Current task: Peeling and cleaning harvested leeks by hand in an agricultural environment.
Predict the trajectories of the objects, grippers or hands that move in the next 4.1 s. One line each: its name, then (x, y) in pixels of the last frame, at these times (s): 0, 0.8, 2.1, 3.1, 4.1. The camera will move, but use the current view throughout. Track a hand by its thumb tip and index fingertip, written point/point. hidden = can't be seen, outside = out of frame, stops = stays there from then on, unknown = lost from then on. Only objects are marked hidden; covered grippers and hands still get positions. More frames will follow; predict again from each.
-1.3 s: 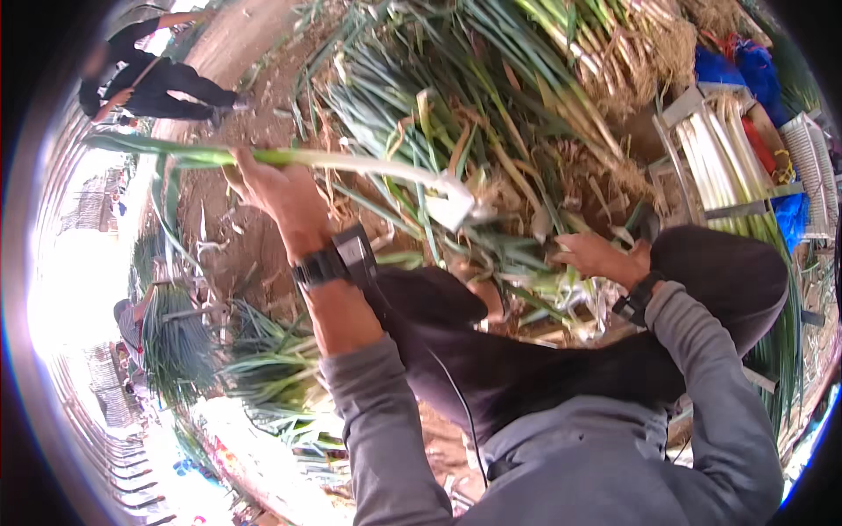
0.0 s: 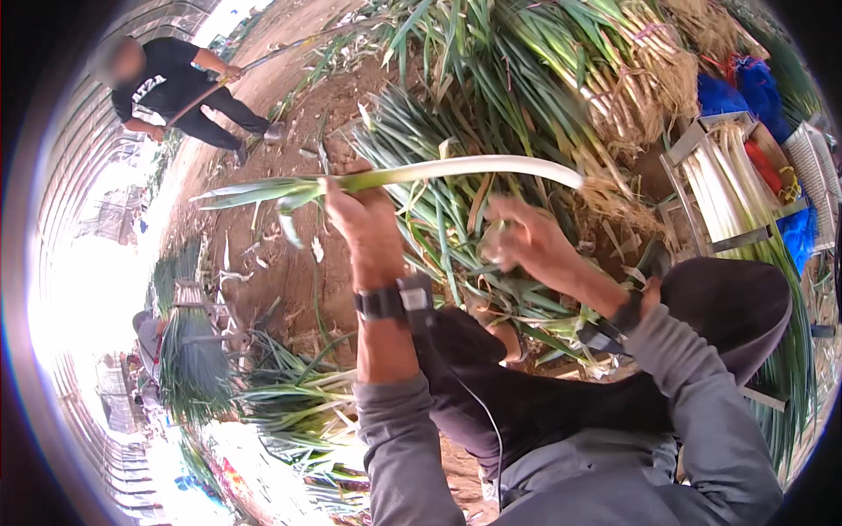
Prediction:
peeled leek with long white stalk: (401, 174) hidden (754, 216) hidden hidden
unpeeled leek with long green leaves: hidden hidden (544, 157) (498, 170) (399, 144)
left hand: (323, 175)/(340, 167) (472, 133)/(484, 131) (526, 151)/(530, 150) (404, 166)/(417, 158) (400, 144)/(407, 133)

